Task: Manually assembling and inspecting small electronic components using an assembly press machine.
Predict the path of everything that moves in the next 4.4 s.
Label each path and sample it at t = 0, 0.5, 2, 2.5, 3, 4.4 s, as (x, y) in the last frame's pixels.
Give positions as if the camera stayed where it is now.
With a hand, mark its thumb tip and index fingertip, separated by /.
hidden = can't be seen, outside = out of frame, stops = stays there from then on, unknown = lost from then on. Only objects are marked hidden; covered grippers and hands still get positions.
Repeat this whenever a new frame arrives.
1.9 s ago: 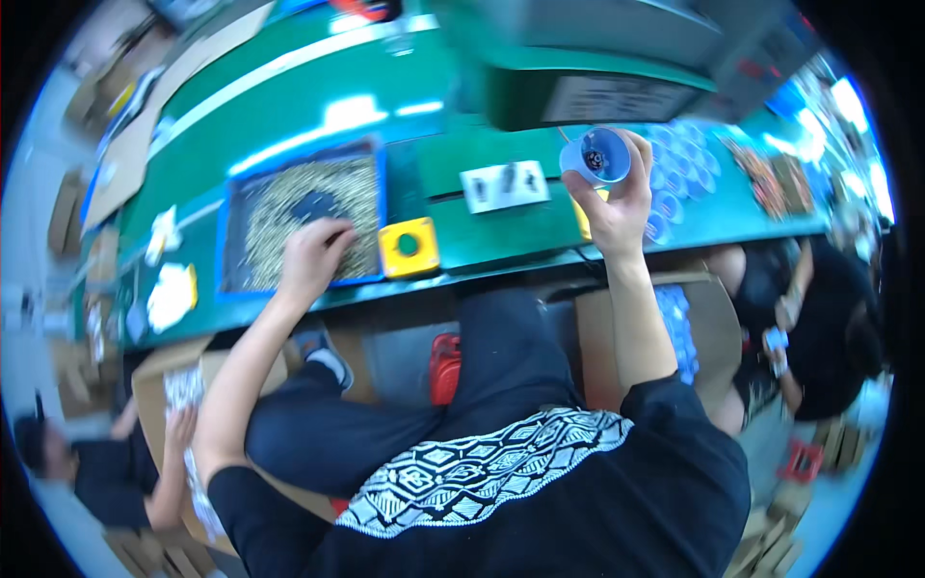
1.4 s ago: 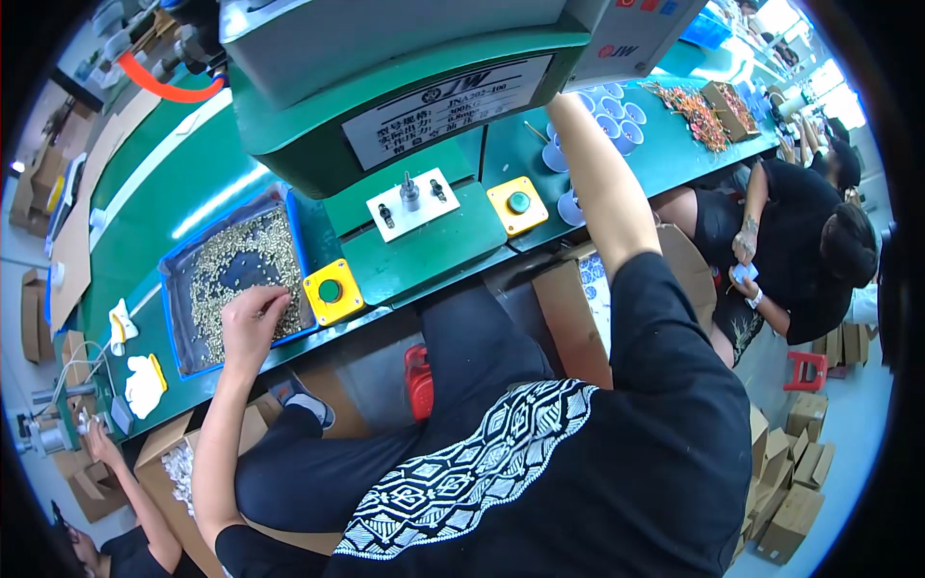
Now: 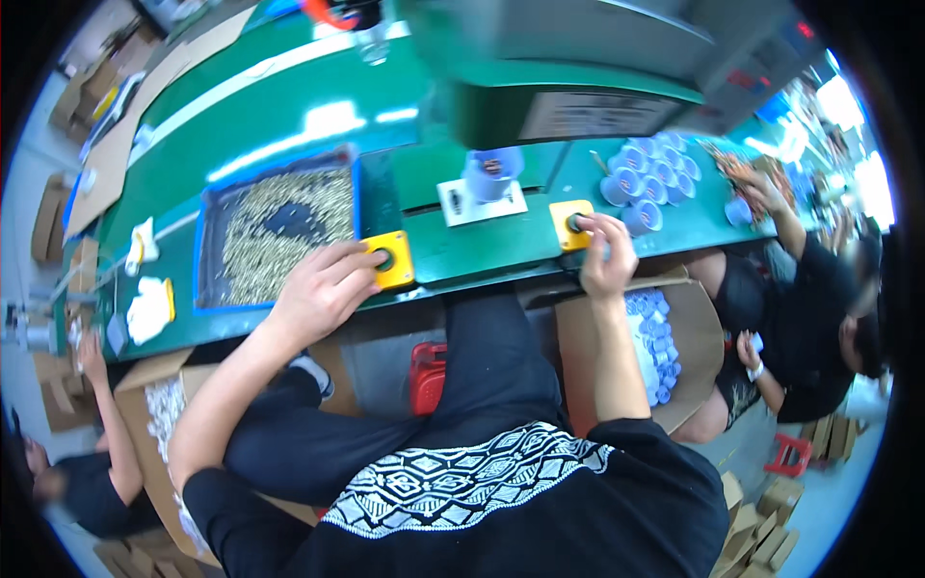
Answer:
left hand: (377, 290)/(370, 278) (356, 285)/(363, 276) (488, 169)/(487, 125) (490, 163)/(490, 134) (485, 160)/(489, 139) (324, 270)/(324, 258)
right hand: (594, 229)/(591, 219) (597, 207)/(580, 204) (610, 208)/(583, 203) (603, 208)/(582, 205) (591, 207)/(579, 210) (588, 206)/(588, 203)

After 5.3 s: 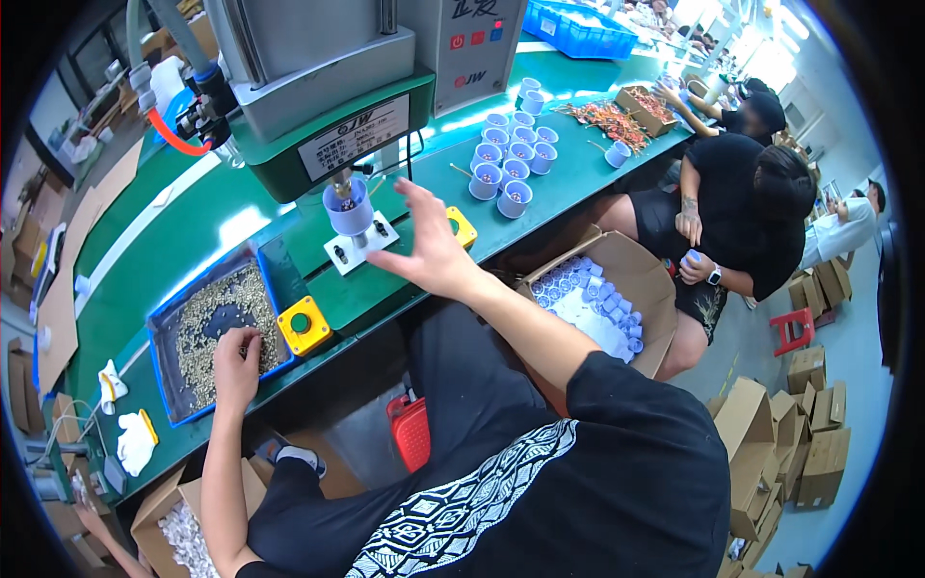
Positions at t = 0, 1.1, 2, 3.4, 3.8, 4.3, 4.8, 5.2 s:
lavender plastic cup-shaped housing: (533, 103) (533, 103) (533, 103) (344, 207) (345, 203) (349, 197) (350, 218) (350, 218)
lavender plastic cup-shaped housing: hidden hidden hidden (373, 215) (383, 214) (395, 213) (406, 212) (445, 239)
left hand: (253, 338)/(252, 334) (252, 346)/(252, 344) (241, 359)/(241, 359) (257, 344)/(256, 335) (270, 323)/(266, 319) (307, 317)/(301, 310) (309, 319)/(303, 311) (306, 350)/(302, 342)
right hand: (377, 242)/(394, 194) (446, 104)/(463, 77) (535, 110)/(549, 93) (342, 232)/(352, 180) (340, 229)/(357, 179) (344, 234)/(376, 186) (367, 221)/(381, 177) (457, 254)/(454, 234)

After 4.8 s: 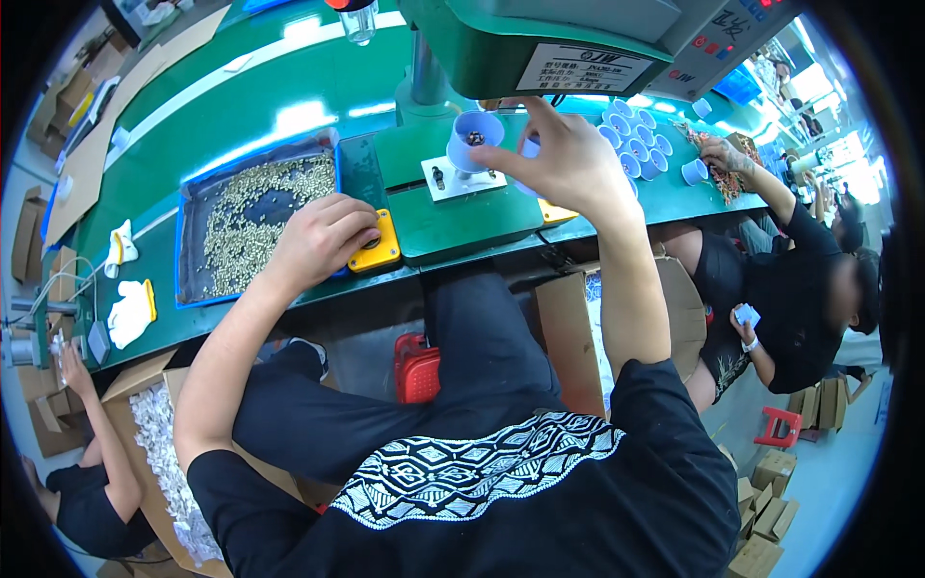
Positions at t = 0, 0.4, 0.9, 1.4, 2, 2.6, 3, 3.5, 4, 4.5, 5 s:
lavender plastic cup-shaped housing: (529, 162) (547, 204) (564, 247) (555, 277) (543, 274) (543, 272) (541, 272) (564, 270) (553, 280) (532, 280) hidden
left hand: (373, 235)/(370, 224) (359, 267)/(358, 258) (377, 253)/(377, 246) (451, 160)/(445, 150) (449, 131)/(436, 115) (479, 142)/(460, 135) (414, 181)/(407, 161) (373, 258)/(377, 239) (291, 255)/(289, 253) (286, 246)/(280, 242) (291, 226)/(285, 220)
right hand: (487, 154)/(511, 115) (552, 224)/(554, 202) (554, 219)/(556, 195) (539, 256)/(565, 192) (530, 254)/(557, 190) (530, 251)/(552, 187) (534, 249)/(553, 191) (557, 239)/(560, 188) (550, 251)/(568, 203) (531, 256)/(544, 207) (465, 161)/(486, 107)

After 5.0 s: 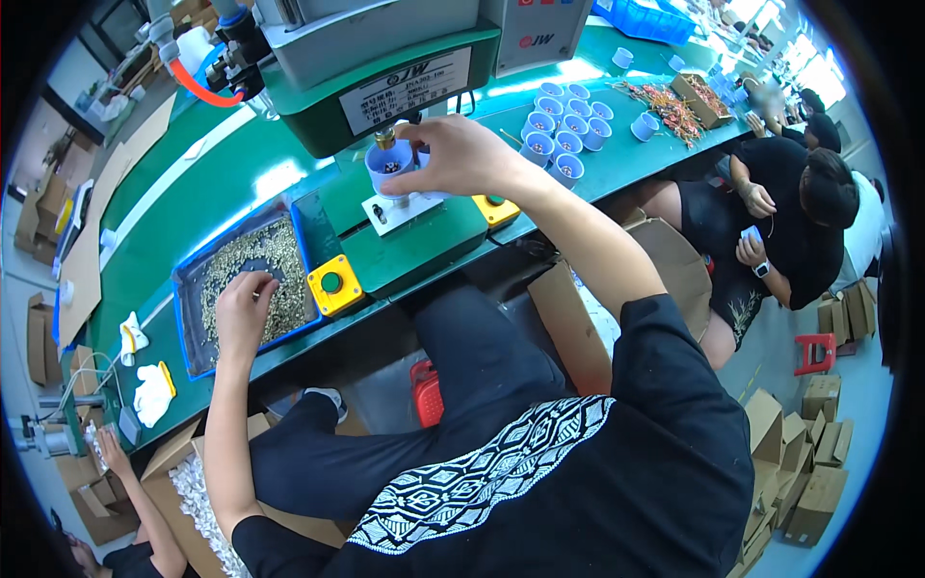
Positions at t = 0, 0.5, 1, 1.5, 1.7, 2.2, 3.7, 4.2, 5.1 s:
lavender plastic cup-shaped housing: hidden hidden hidden (438, 169) (390, 174) (400, 171) (389, 186) stops
left hand: (274, 285)/(268, 281) (270, 314)/(268, 306) (273, 304)/(272, 297) (289, 289)/(288, 282) (289, 296)/(289, 288) (288, 296)/(286, 291) (299, 285)/(296, 280) (291, 281)/(287, 277) (391, 177)/(378, 130)
right hand: (398, 191)/(409, 134) (491, 91)/(502, 69) (466, 136)/(477, 116) (413, 182)/(444, 134) (371, 198)/(399, 138) (365, 198)/(401, 139) (486, 195)/(492, 186) stops

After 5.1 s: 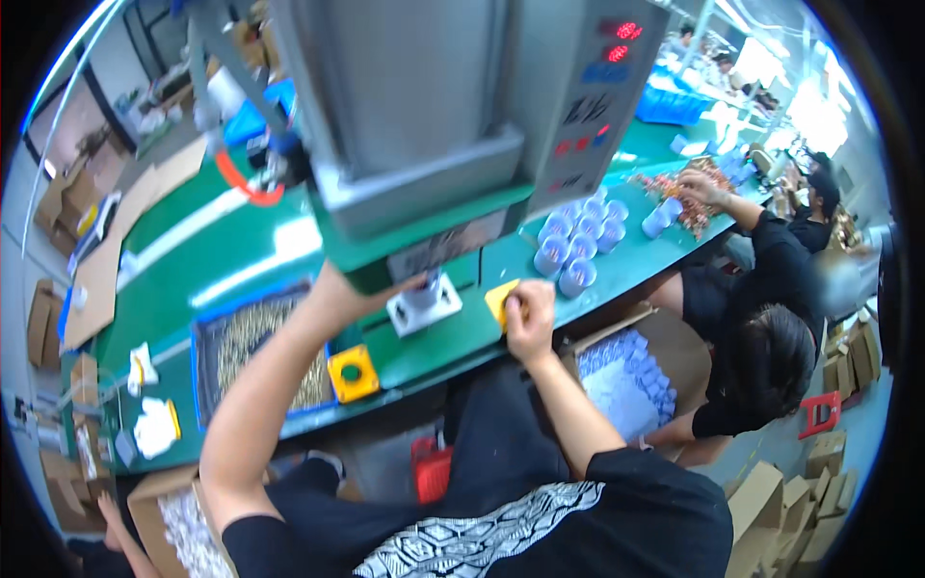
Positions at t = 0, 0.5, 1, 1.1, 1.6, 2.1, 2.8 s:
left hand: (420, 277)/(411, 227) (417, 276)/(416, 250) (363, 386)/(362, 373) (363, 385)/(361, 372) (308, 381)/(304, 370) (307, 373)/(302, 371) (330, 356)/(331, 349)
right hand: (512, 298)/(516, 293) (510, 302)/(514, 296) (521, 304)/(522, 303) (519, 305)/(521, 302) (522, 304)/(525, 298) (519, 294)/(522, 289) (552, 240)/(560, 226)

